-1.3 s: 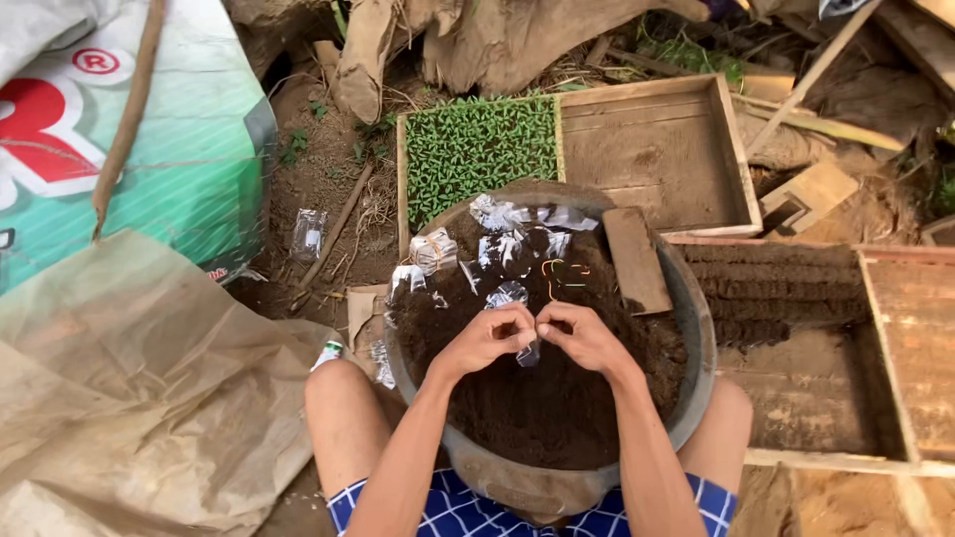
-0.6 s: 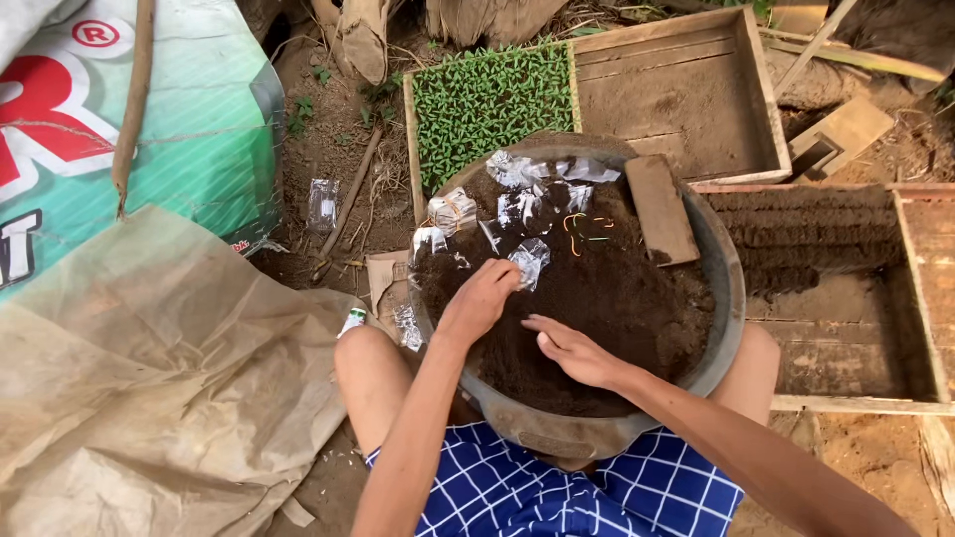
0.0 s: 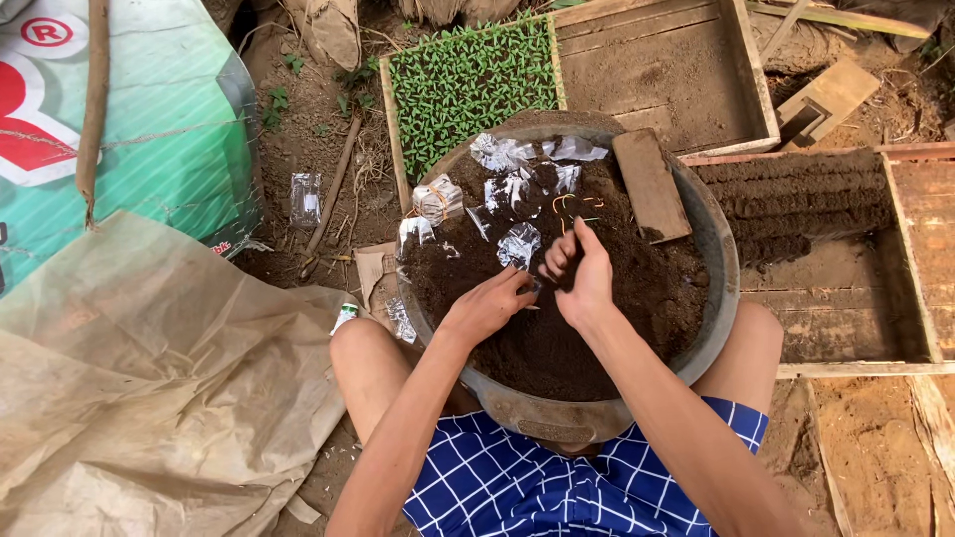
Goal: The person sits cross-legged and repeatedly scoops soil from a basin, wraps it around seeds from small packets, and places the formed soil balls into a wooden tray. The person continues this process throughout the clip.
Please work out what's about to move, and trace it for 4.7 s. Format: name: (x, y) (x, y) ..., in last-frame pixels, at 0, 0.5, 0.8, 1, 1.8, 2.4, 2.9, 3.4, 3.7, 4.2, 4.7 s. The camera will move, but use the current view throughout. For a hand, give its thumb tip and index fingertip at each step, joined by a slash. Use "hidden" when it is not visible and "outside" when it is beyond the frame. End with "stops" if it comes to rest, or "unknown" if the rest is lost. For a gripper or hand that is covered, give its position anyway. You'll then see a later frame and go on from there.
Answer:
small clear plastic seedling bag: (528, 291) (522, 289) (524, 290) (527, 296) (521, 295) (521, 297) (519, 291) (524, 280) (518, 287) (510, 287) (509, 286)
left hand: (529, 300)/(527, 302) (519, 307)/(525, 308) (526, 300)/(525, 305) (532, 307)/(527, 310) (527, 303)/(519, 304) (525, 310)/(519, 308) (530, 311)/(526, 309) (536, 308)/(521, 254) (532, 298)/(532, 281) (532, 300)/(528, 284) (526, 301)/(524, 281)
right hand: (578, 218)/(571, 254) (548, 216)/(533, 268) (544, 298)/(529, 289) (539, 311)/(536, 304) (531, 328)/(532, 358) (551, 207)/(555, 248) (526, 257)/(530, 277) (544, 288)/(548, 292) (539, 290)/(536, 271) (547, 330)/(542, 327) (526, 289)/(517, 281)

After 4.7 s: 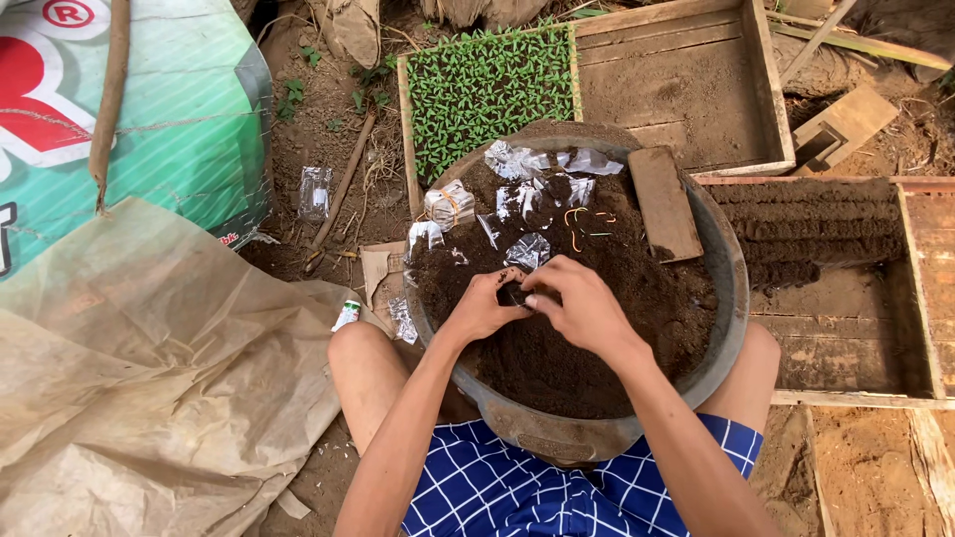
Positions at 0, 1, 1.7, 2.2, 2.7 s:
right hand: (533, 299)/(523, 290) (522, 307)/(517, 306) (531, 309)/(524, 310) (573, 278)/(559, 278) (545, 346)/(538, 338)

